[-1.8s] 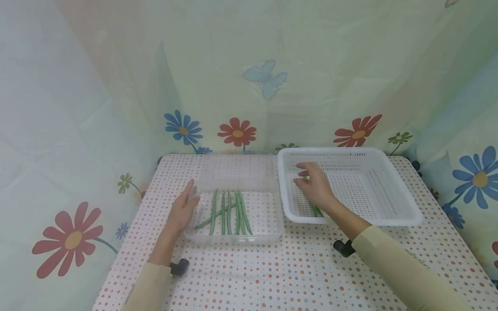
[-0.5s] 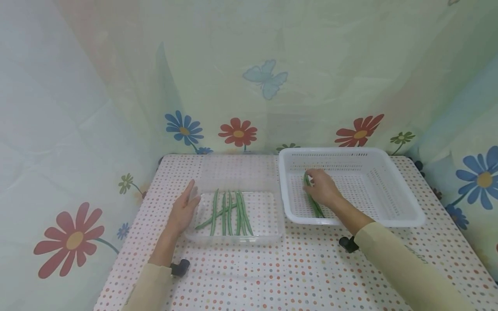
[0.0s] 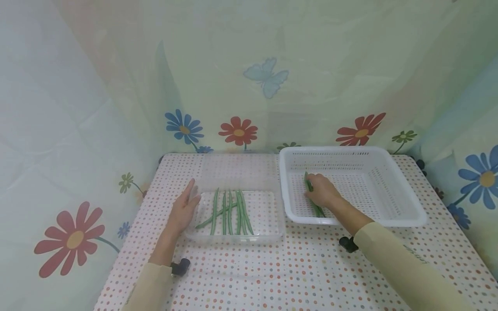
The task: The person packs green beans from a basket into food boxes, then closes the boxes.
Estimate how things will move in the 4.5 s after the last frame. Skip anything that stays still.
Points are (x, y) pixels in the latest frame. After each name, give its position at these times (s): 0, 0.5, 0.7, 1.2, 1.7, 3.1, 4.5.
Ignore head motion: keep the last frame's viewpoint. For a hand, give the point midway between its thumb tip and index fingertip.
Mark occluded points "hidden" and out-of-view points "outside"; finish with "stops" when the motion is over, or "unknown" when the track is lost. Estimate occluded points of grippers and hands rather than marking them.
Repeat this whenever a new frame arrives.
green bean: (314, 195) (312, 194) (312, 194) (311, 195) (311, 195) (297, 174) (273, 183)
right hand: (316, 185) (318, 186) (318, 186) (317, 186) (317, 187) (308, 167) (282, 171)

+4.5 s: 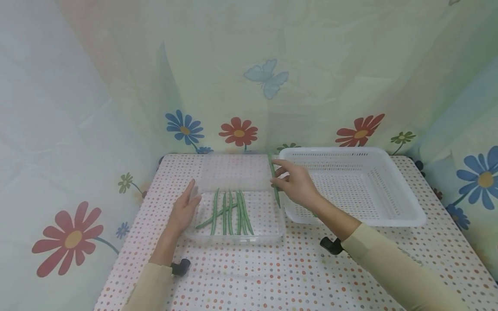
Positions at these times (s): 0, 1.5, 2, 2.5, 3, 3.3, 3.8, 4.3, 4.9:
green bean: (275, 181) (251, 196) (249, 202) (248, 208) (248, 210) stops
right hand: (282, 171) (257, 189) (254, 195) (253, 201) (252, 204) (253, 205) (254, 208) (250, 205) (257, 193)

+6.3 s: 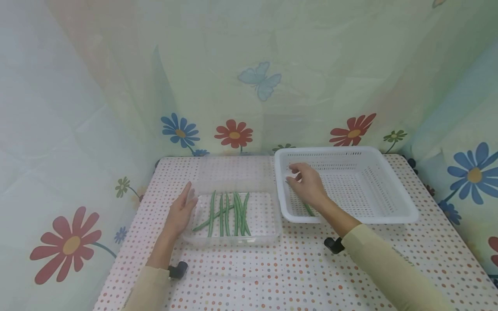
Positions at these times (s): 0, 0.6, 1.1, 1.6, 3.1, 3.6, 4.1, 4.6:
green bean: (306, 206) (306, 206) (301, 196) (300, 196) (297, 188) (290, 181) (282, 177) (278, 170)
right hand: (300, 172) (303, 175) (305, 188) (305, 191) (305, 178) (297, 169) (289, 165) (285, 157)

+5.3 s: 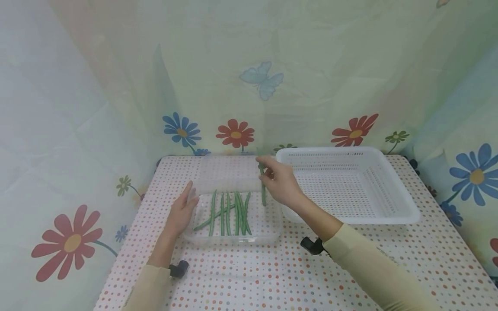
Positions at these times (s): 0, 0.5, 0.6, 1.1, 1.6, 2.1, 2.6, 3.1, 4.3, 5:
green bean: (263, 181) (255, 190) (254, 192) (251, 203) (248, 209) (248, 211) stops
right hand: (269, 168) (262, 178) (261, 180) (256, 191) (253, 200) (254, 202) (257, 205) (253, 205) (266, 159) (262, 155)

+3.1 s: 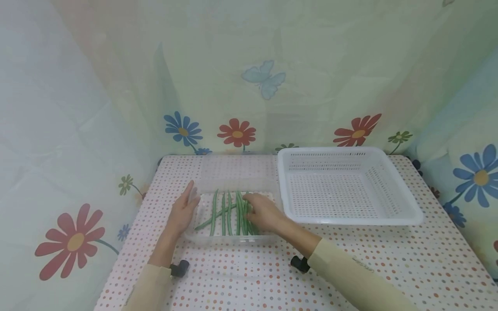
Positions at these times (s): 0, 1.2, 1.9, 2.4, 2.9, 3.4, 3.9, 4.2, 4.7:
translucent plastic box lid: (237, 172) (237, 172) (237, 172) (237, 172) (237, 172) (236, 172) (233, 171) (230, 165) (215, 139)
left hand: (205, 188) (217, 149) (223, 164) (224, 166) (224, 167) (223, 160) (213, 155) (208, 148) (191, 127)
right hand: (254, 205) (268, 159) (264, 155) (267, 164) (266, 164) (263, 154) (260, 156) (254, 152) (252, 141)

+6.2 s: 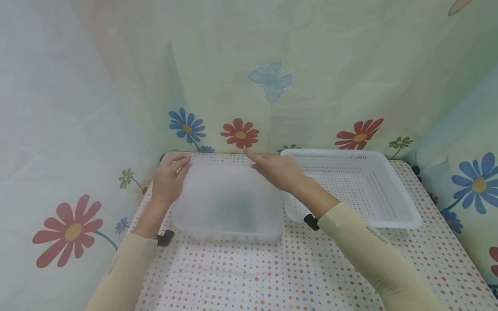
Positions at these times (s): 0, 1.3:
left hand: (201, 160) (210, 174)
right hand: (260, 160) (274, 173)

